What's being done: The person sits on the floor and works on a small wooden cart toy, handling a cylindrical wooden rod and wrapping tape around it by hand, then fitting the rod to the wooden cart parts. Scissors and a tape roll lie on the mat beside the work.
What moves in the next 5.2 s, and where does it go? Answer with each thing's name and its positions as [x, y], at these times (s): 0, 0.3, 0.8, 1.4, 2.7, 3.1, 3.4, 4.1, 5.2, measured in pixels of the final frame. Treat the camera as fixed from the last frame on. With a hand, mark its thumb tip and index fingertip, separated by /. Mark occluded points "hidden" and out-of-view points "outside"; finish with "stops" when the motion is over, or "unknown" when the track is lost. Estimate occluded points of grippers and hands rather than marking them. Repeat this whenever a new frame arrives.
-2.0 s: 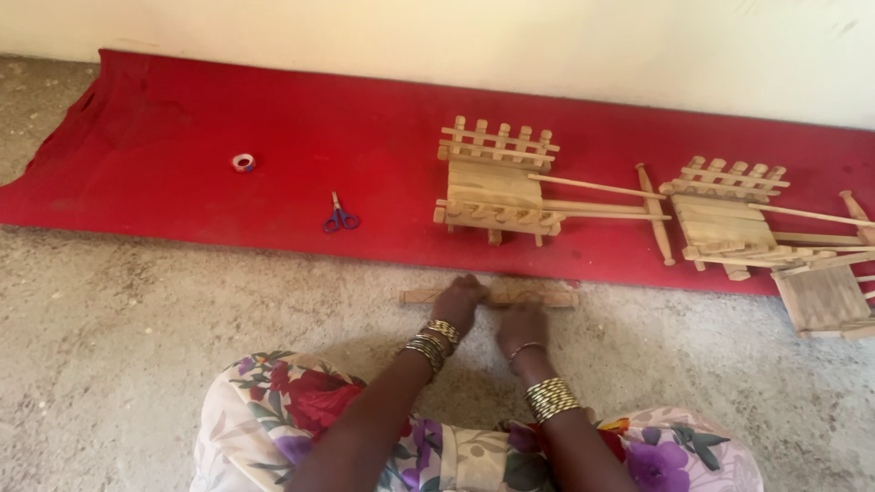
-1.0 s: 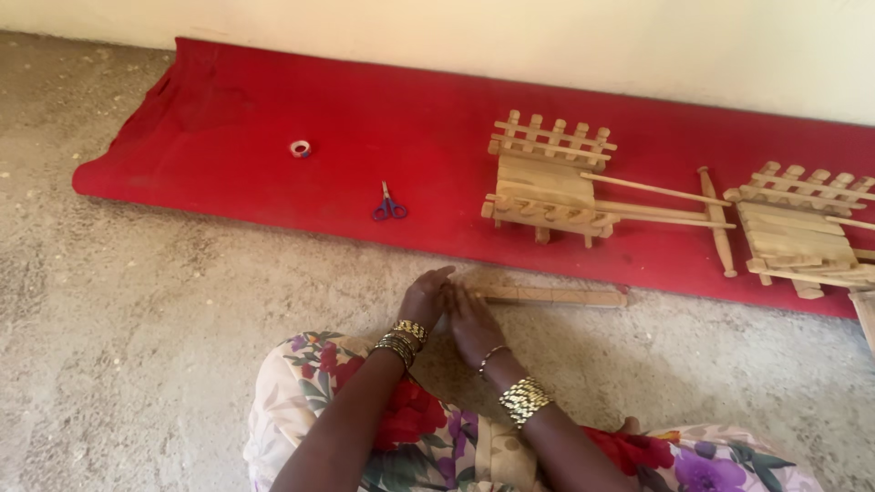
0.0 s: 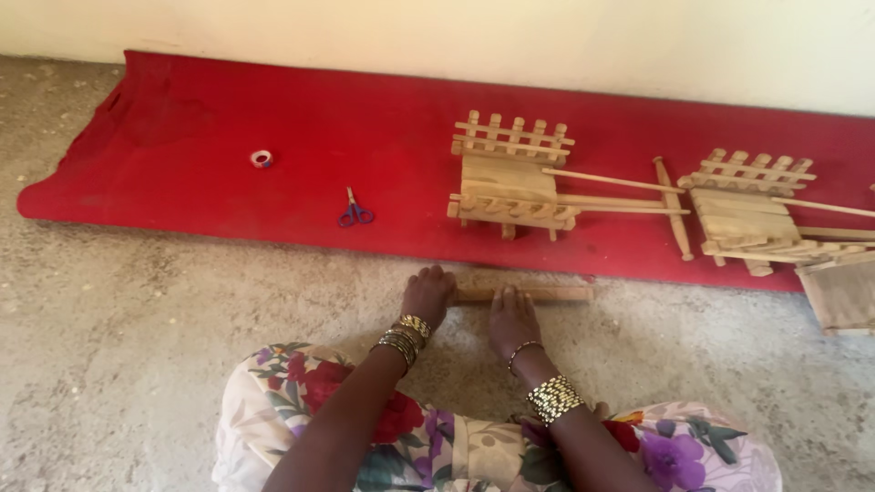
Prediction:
left hand: [444, 292]/[448, 289] [452, 303]/[451, 293] [458, 300]/[464, 293] [458, 296]/[460, 289] [410, 290]/[411, 284] [420, 288]/[425, 281] [415, 287]/[420, 262] [433, 293]/[424, 288] [453, 302]/[461, 298]
right hand: [498, 317]/[501, 285] [516, 320]/[525, 293] [500, 322]/[509, 297] [493, 325]/[502, 291] [528, 306]/[538, 294] [459, 319]/[446, 286] [432, 315]/[424, 283] [550, 309]/[559, 286] [535, 316]/[530, 299]

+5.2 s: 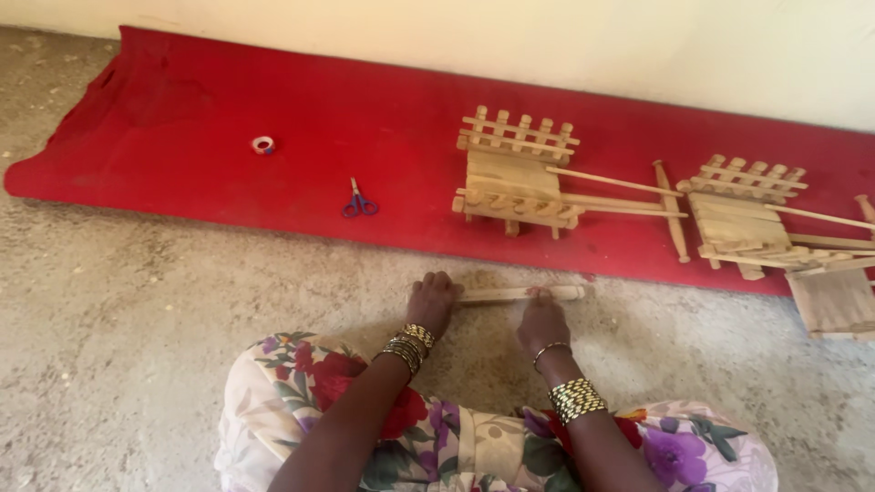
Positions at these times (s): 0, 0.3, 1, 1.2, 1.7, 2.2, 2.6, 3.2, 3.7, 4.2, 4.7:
left hand: [450, 297]/[457, 293] [456, 298]/[458, 296] [446, 291]/[455, 287] [449, 284]/[455, 280] [419, 288]/[419, 264] [423, 289]/[420, 270] [435, 281]/[435, 277] [439, 295]/[439, 293] [440, 292]/[443, 286] [443, 293]/[441, 286] [433, 294]/[436, 278]
right hand: [531, 313]/[526, 296] [477, 324]/[472, 296] [508, 307]/[508, 283] [491, 313]/[486, 286] [454, 306]/[442, 277] [472, 320]/[472, 286] [536, 317]/[548, 294] [502, 325]/[512, 305] [509, 329]/[524, 302] [483, 326]/[479, 290] [485, 321]/[493, 294]

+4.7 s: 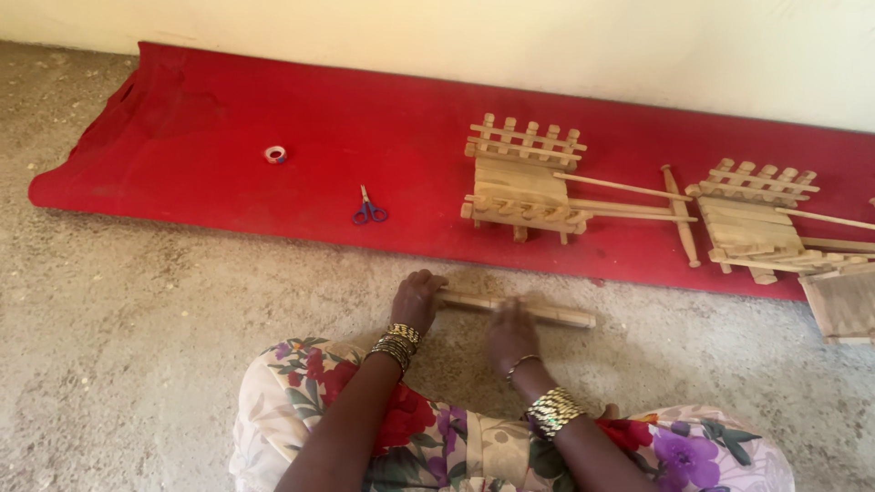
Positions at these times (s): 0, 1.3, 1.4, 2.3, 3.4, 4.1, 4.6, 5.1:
left hand: [442, 300]/[444, 283] [456, 299]/[459, 290] [454, 301]/[457, 291] [454, 299]/[458, 289] [466, 312]/[465, 304] [480, 317]/[492, 305] [474, 317]/[484, 307] [449, 312]/[441, 297]
right hand: [494, 327]/[502, 300] [495, 339]/[489, 304] [494, 336]/[490, 299] [542, 309]/[533, 307] [523, 303]/[519, 297] [512, 318]/[508, 306] [527, 312]/[537, 298] [491, 325]/[490, 299]

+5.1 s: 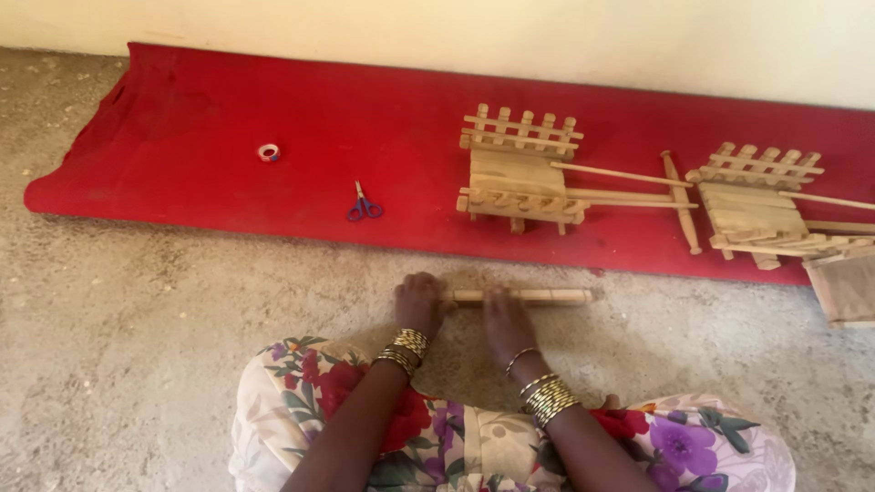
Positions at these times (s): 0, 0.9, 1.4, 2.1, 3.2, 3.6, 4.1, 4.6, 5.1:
wooden rod piece: [502, 295] [537, 307] [530, 300] [516, 291] [514, 288] [507, 275] stops
left hand: [450, 306]/[442, 291] [456, 294]/[460, 280] [454, 296]/[456, 285] [445, 289]/[451, 281] [467, 285]/[472, 276] [457, 279]/[461, 261] [461, 286]/[468, 277] stops
right hand: [492, 318]/[490, 291] [487, 336]/[476, 303] [521, 314]/[522, 294] [530, 307]/[536, 288] [492, 318]/[489, 282] [527, 294]/[545, 271] [542, 282]/[543, 282] [484, 301]/[481, 281] [563, 271]/[565, 275]

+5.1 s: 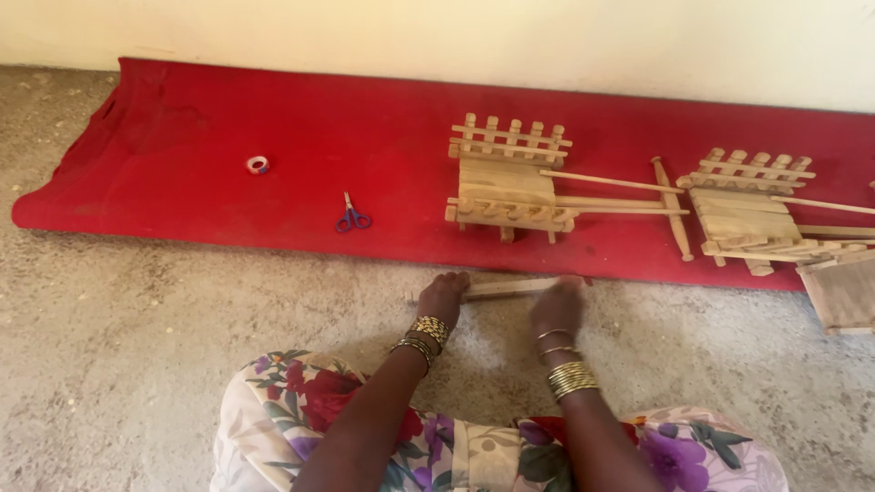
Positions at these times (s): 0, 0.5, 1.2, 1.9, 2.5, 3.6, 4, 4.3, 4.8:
wooden rod piece: [498, 288] [496, 287] [501, 292] [503, 297] [504, 298] [497, 297] [526, 302] [528, 306] [528, 313]
left hand: [459, 290]/[463, 286] [458, 290]/[462, 286] [452, 297]/[450, 290] [447, 301]/[451, 296] [449, 301]/[454, 296] [426, 316]/[421, 299] [447, 297]/[450, 289] [445, 283]/[452, 281] [465, 298]/[466, 295]
right hand: [557, 279]/[559, 283] [523, 285]/[524, 287] [497, 311]/[504, 299] [500, 312]/[502, 301] [538, 294]/[551, 294] [485, 318]/[490, 301] [463, 316]/[463, 300] [521, 304]/[526, 300] [521, 296]/[522, 296]

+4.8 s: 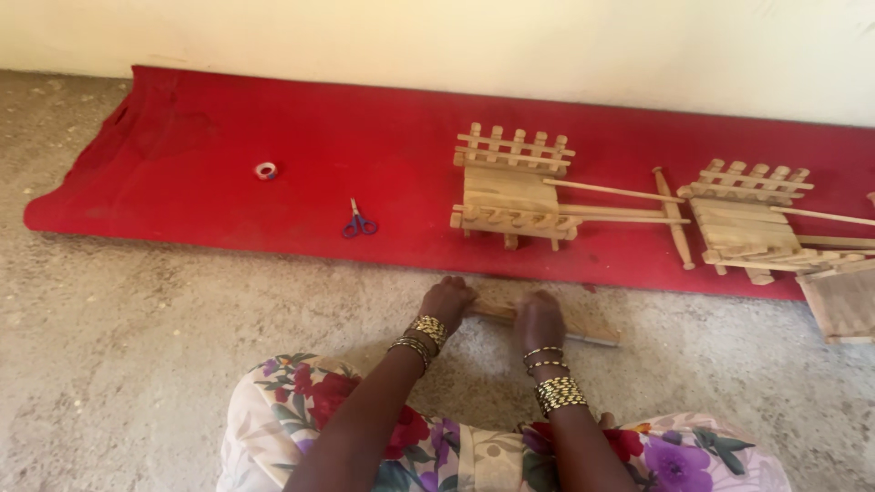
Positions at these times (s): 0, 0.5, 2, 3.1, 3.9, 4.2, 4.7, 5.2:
wooden rod piece: [530, 320] [518, 296] stops
right hand: [523, 303]/[524, 303] [524, 293]/[526, 292] [505, 313]/[510, 307] [486, 312]/[502, 315] [524, 287]/[523, 299] [503, 305]/[507, 300] [536, 285]/[543, 290] [495, 311]/[499, 307]

